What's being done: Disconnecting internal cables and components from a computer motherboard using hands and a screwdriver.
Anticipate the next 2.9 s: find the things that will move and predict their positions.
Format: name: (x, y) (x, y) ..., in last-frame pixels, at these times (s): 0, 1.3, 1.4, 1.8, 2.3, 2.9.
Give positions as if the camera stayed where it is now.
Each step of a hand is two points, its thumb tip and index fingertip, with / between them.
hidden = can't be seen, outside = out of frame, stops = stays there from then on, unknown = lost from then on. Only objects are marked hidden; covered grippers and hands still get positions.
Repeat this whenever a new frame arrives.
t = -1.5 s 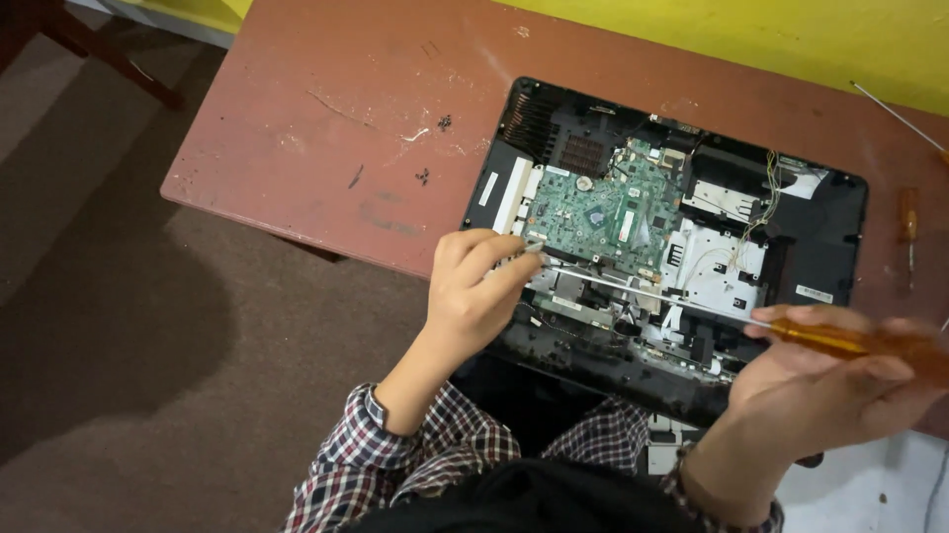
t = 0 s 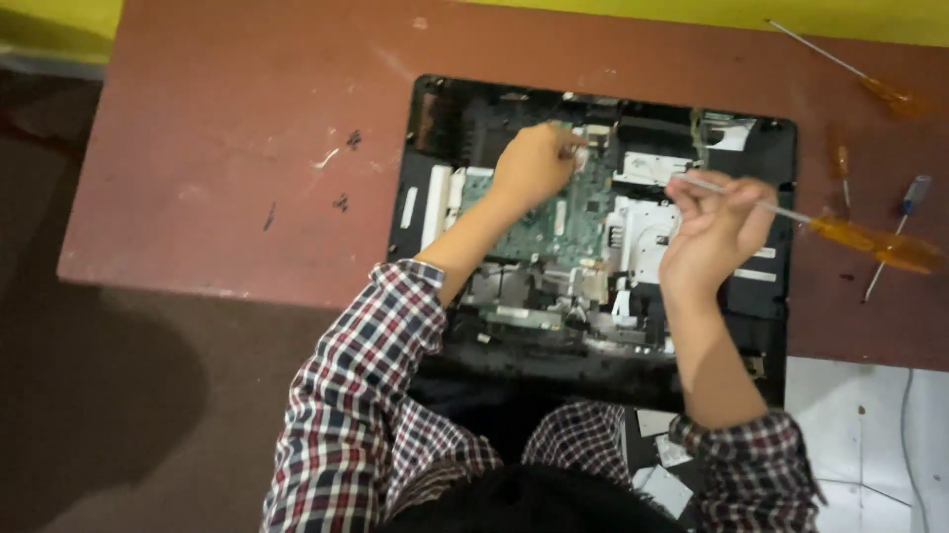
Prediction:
left hand: (567, 162)/(585, 147) (583, 155)/(586, 154) (582, 162)/(585, 151) (567, 176)/(587, 152) (579, 176)/(586, 149) (579, 182)/(585, 153)

